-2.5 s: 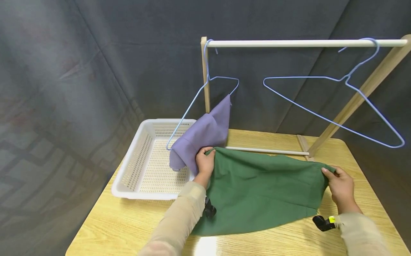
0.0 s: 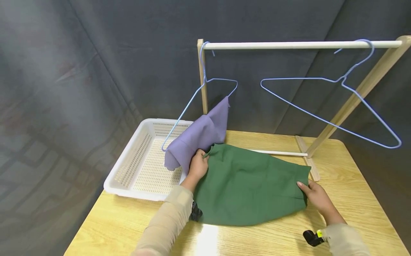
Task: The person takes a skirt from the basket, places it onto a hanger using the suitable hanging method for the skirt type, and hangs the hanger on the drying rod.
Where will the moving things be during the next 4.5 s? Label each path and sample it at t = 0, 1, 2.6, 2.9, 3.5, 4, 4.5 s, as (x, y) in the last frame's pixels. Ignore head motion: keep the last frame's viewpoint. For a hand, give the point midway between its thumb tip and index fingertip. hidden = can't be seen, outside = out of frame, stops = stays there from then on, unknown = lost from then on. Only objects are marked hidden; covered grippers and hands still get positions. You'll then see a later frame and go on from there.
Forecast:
green skirt: (249, 185) (250, 183) (251, 204) stops
left hand: (209, 158) (207, 157) (202, 199) (205, 188) (220, 181) (228, 181) (233, 180)

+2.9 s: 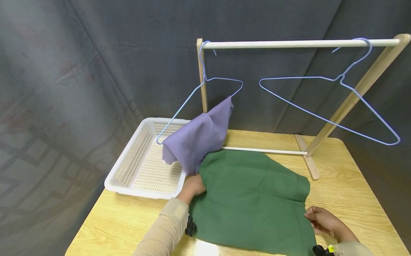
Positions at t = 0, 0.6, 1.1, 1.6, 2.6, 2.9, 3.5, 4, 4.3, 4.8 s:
left hand: (205, 187) (219, 180) (227, 179) (233, 178) (250, 184) (253, 189) (260, 205) (265, 214) (268, 221) (266, 224)
right hand: (309, 218) (315, 194) (339, 180) (373, 164) (398, 139) (395, 138) (383, 141) (380, 146) (379, 147) (385, 147)

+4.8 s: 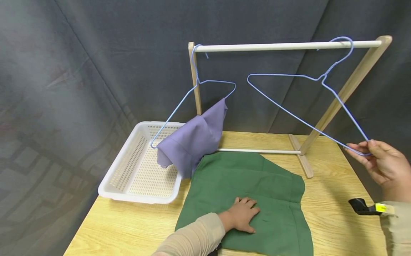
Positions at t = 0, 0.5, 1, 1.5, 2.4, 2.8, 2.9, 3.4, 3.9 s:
green skirt: (247, 203) (247, 202) (247, 199) (247, 199) (248, 198) (248, 197) (248, 196) (247, 193) (245, 190)
blue wire hanger: (319, 100) (327, 97) (333, 98) (333, 120) (325, 159) (323, 168) (323, 169) (320, 173) (321, 176)
left hand: (262, 224) (263, 222) (261, 219) (261, 217) (262, 213) (261, 207) (260, 206) (256, 197) (252, 188)
right hand: (372, 143) (377, 144) (382, 151) (380, 173) (371, 213) (365, 220) (363, 221) (359, 224) (358, 227)

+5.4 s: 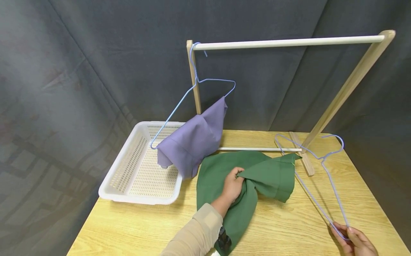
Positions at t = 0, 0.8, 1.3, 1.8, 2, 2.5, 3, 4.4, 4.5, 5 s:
green skirt: (243, 185) (246, 186) (248, 186) (250, 187) (251, 187) (253, 188) (252, 188) (255, 189) stops
blue wire hanger: (319, 176) (313, 176) (309, 176) (308, 176) (308, 176) (305, 177) (303, 176) (300, 176) stops
left hand: (248, 174) (252, 174) (255, 175) (258, 176) (259, 177) (262, 179) (260, 178) (266, 177) stops
right hand: (351, 229) (339, 230) (337, 233) (335, 234) (334, 234) (329, 234) (324, 235) (316, 236) (315, 237) (312, 235)

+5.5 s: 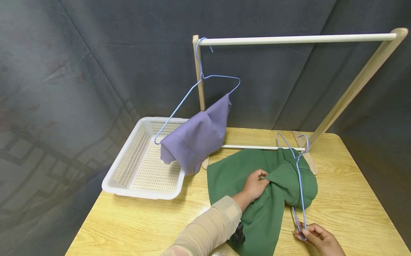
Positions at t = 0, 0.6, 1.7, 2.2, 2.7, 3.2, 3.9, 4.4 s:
blue wire hanger: (298, 176) (295, 178) (287, 180) (286, 181) (285, 181) (281, 182) (275, 185) (275, 185)
left hand: (273, 180) (274, 183) (274, 191) (275, 196) (275, 196) (274, 191) (280, 186) (281, 186)
right hand: (307, 237) (303, 238) (297, 241) (295, 241) (294, 241) (293, 244) (286, 245) (284, 244)

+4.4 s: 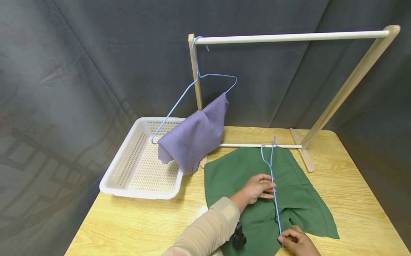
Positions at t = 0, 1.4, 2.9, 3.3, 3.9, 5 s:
blue wire hanger: (273, 183) (268, 187) (263, 188) (259, 187) (253, 187) (249, 186)
left hand: (279, 183) (273, 189) (267, 189) (264, 188) (258, 188) (253, 185)
right hand: (283, 241) (325, 192) unknown

